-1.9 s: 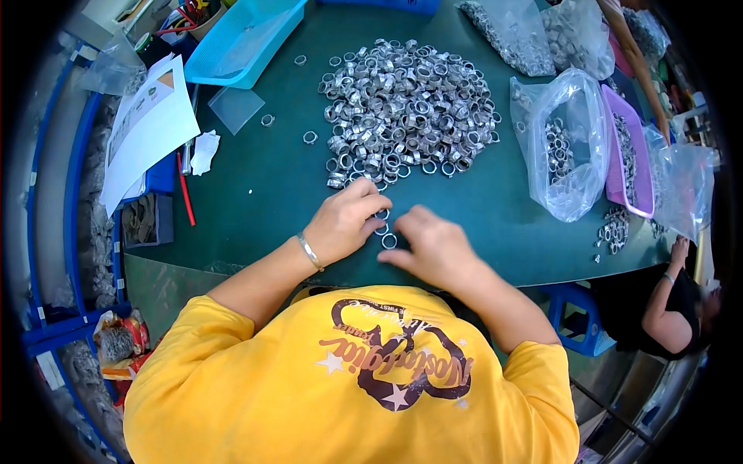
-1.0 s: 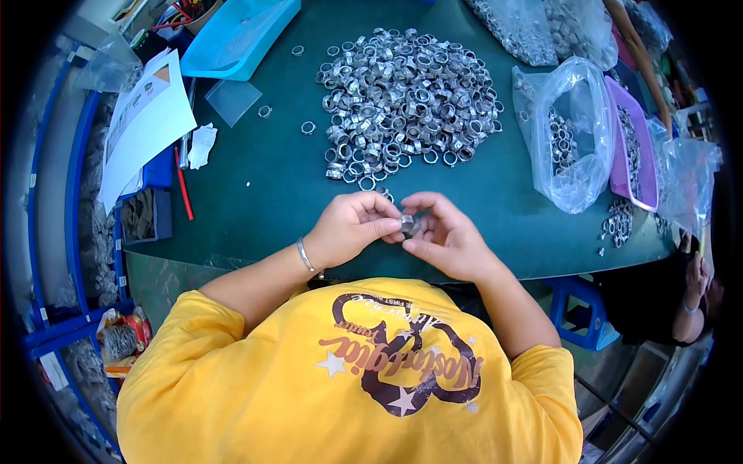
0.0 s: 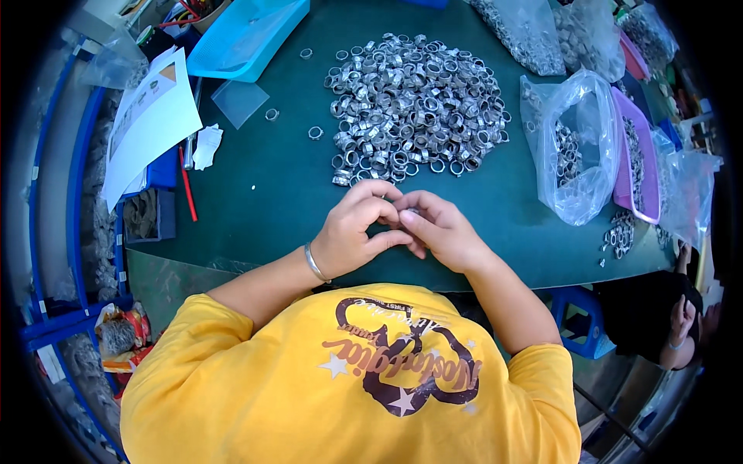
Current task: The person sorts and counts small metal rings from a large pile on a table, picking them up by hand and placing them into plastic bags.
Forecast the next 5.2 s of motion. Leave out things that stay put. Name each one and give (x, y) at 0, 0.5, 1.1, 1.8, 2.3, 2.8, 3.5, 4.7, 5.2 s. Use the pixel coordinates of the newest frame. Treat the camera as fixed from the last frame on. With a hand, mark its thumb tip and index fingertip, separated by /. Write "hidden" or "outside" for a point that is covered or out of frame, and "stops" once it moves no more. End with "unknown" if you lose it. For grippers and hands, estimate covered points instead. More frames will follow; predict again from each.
silver metal ring: hidden hidden hidden hidden (397, 198) (444, 204) hidden hidden hidden
left hand: (398, 229)/(390, 218) (382, 181)/(380, 165) (376, 181)/(377, 174) (414, 201)/(412, 195) (390, 178)/(393, 175) (385, 189)/(389, 176) (372, 192)/(368, 181) (362, 203)/(363, 180) (381, 217)/(387, 199)
right hand: (407, 211)/(400, 200) (441, 165)/(439, 154) (546, 153)/(556, 147) (429, 206)/(431, 187) (424, 188)/(428, 183) (460, 195)/(454, 176) (399, 196)/(404, 188) (486, 171)/(492, 153) (408, 212)/(404, 204)

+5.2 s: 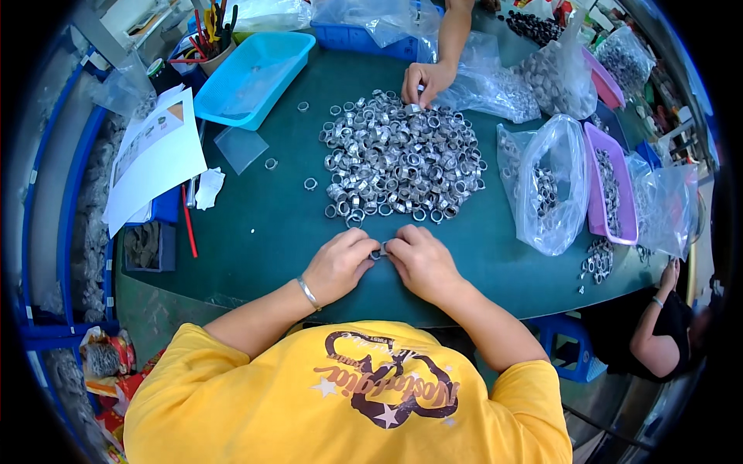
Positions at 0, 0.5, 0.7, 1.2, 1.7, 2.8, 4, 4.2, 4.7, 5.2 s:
silver metal ring: hidden hidden hidden hidden hidden hidden (392, 271) (555, 201) hidden hidden
left hand: (370, 261)/(376, 245) (370, 252)/(374, 245) (364, 254)/(368, 246) (363, 250)/(368, 241) (366, 260)/(366, 250) (355, 250)/(356, 228) (380, 257)/(383, 251) (366, 238)/(367, 221) (362, 239)/(367, 233) (366, 243)/(363, 236)
right hand: (395, 257)/(392, 250) (402, 261)/(396, 244) (410, 257)/(407, 245) (482, 221)/(475, 202) (383, 265)/(378, 255) (391, 253)/(385, 244) (404, 265)/(393, 254) (553, 210)/(553, 195) (384, 251)/(381, 232) (380, 260)/(382, 248)

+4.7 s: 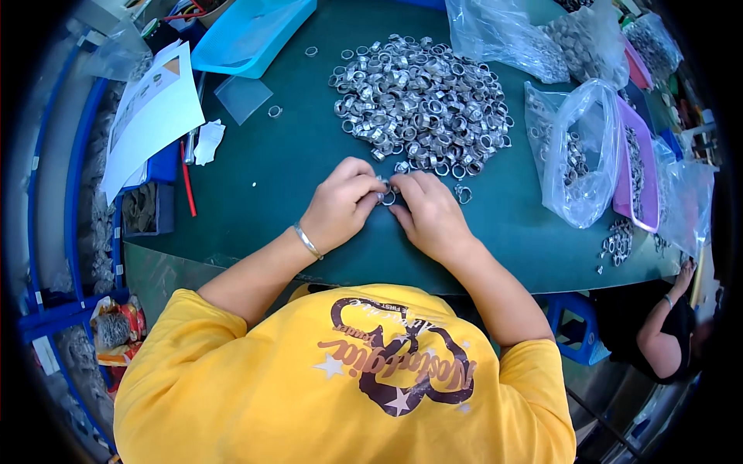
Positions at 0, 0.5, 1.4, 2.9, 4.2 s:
silver metal ring: (387, 197) (398, 201) (403, 198) hidden hidden
left hand: (373, 194)/(379, 187) (378, 197)/(374, 190) (376, 197)/(374, 190) (379, 209)/(379, 180) (382, 211)/(390, 184)
right hand: (397, 207)/(395, 187) (392, 217)/(395, 203) (394, 209)/(395, 192) (430, 202)/(431, 185) (401, 218)/(397, 185)

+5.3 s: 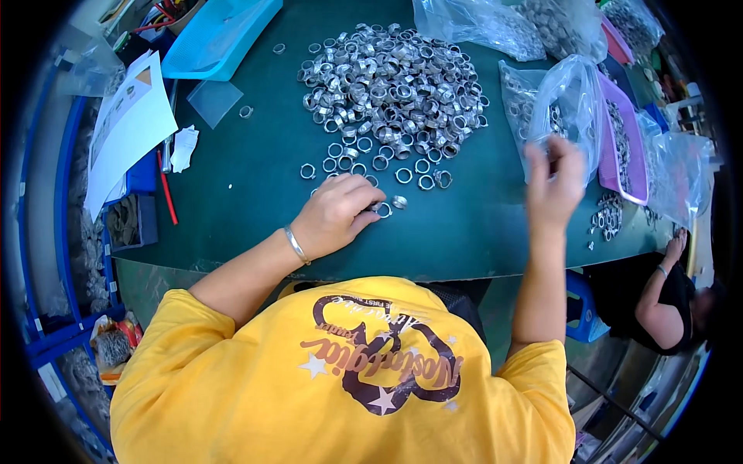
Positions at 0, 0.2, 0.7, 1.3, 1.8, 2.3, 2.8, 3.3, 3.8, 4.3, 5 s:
left hand: (374, 217)/(381, 201) (378, 214)/(381, 200) (376, 202)/(377, 194) (351, 186)/(351, 182) (352, 189)/(353, 185) (345, 184)/(343, 180) (357, 191)/(362, 178) (362, 204)/(362, 196) (360, 200)/(336, 174) (382, 181)/(387, 157) (362, 185)/(360, 182)
right hand: (521, 152)/(539, 142) (532, 146)/(534, 133) (437, 187)/(441, 169) (567, 133)/(572, 131) (397, 196)/(394, 185) (411, 206)/(398, 203) (381, 225)/(388, 220) (566, 115)/(568, 118) (472, 156)/(473, 147) (395, 172)/(390, 148) (416, 206)/(413, 183)

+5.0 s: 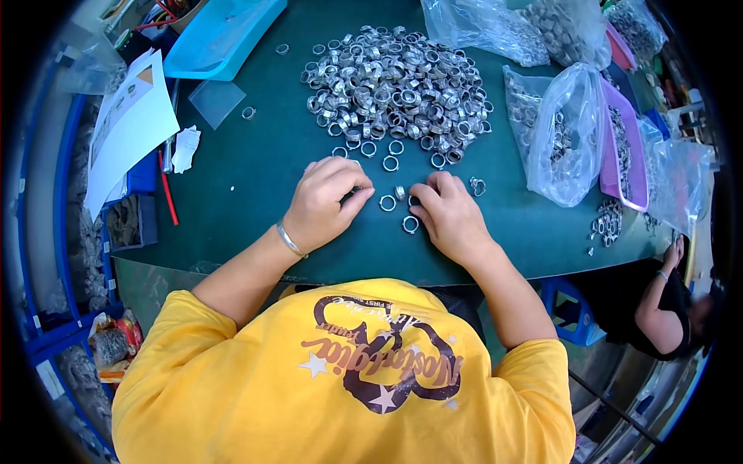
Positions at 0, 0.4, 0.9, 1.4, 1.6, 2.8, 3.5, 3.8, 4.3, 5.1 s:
silver metal ring: hidden hidden hidden hidden hidden hidden hidden (336, 173) (397, 177) (430, 160)
left hand: (365, 190)/(364, 187) (348, 185)/(346, 182) (336, 175)/(334, 173) (328, 174)/(325, 172) (343, 172)/(340, 169) (295, 170)/(293, 166) (311, 188)/(312, 172) (342, 183)/(337, 165) (398, 190)/(396, 171) (419, 158)/(423, 151)
right hand: (418, 210)/(416, 188) (403, 225)/(405, 199) (367, 202)/(367, 185) (568, 120)/(575, 110) (442, 148)/(442, 136) (344, 205)/(337, 192) (336, 221)/(328, 200) (374, 230)/(374, 216) (544, 145)/(552, 150) (482, 205)/(490, 191)

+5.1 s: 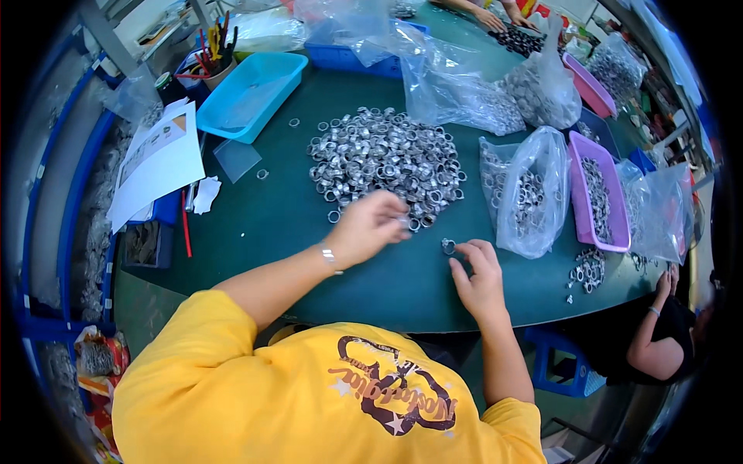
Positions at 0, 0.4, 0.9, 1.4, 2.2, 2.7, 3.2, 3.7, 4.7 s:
silver metal ring with lugs: (448, 246) (461, 245) (449, 261) (431, 262) (423, 275) (417, 273) (416, 275) (497, 281) (525, 286)
silver metal ring: (404, 223) (192, 232) (178, 231) (179, 236) (182, 244) stops
left hand: (397, 222)/(400, 216) (194, 232)/(192, 231) (179, 229)/(179, 229) (180, 243)/(180, 248) (419, 290)/(423, 254) (416, 285)/(415, 254) (409, 279)/(410, 259) (401, 271)/(404, 258) unknown
right hand: (455, 263)/(461, 249) (461, 249)/(462, 240) (449, 260)/(447, 252) (432, 263)/(430, 254) (415, 270)/(416, 258) (411, 267)/(412, 257) (414, 269)/(411, 256) (503, 280)/(500, 273) unknown

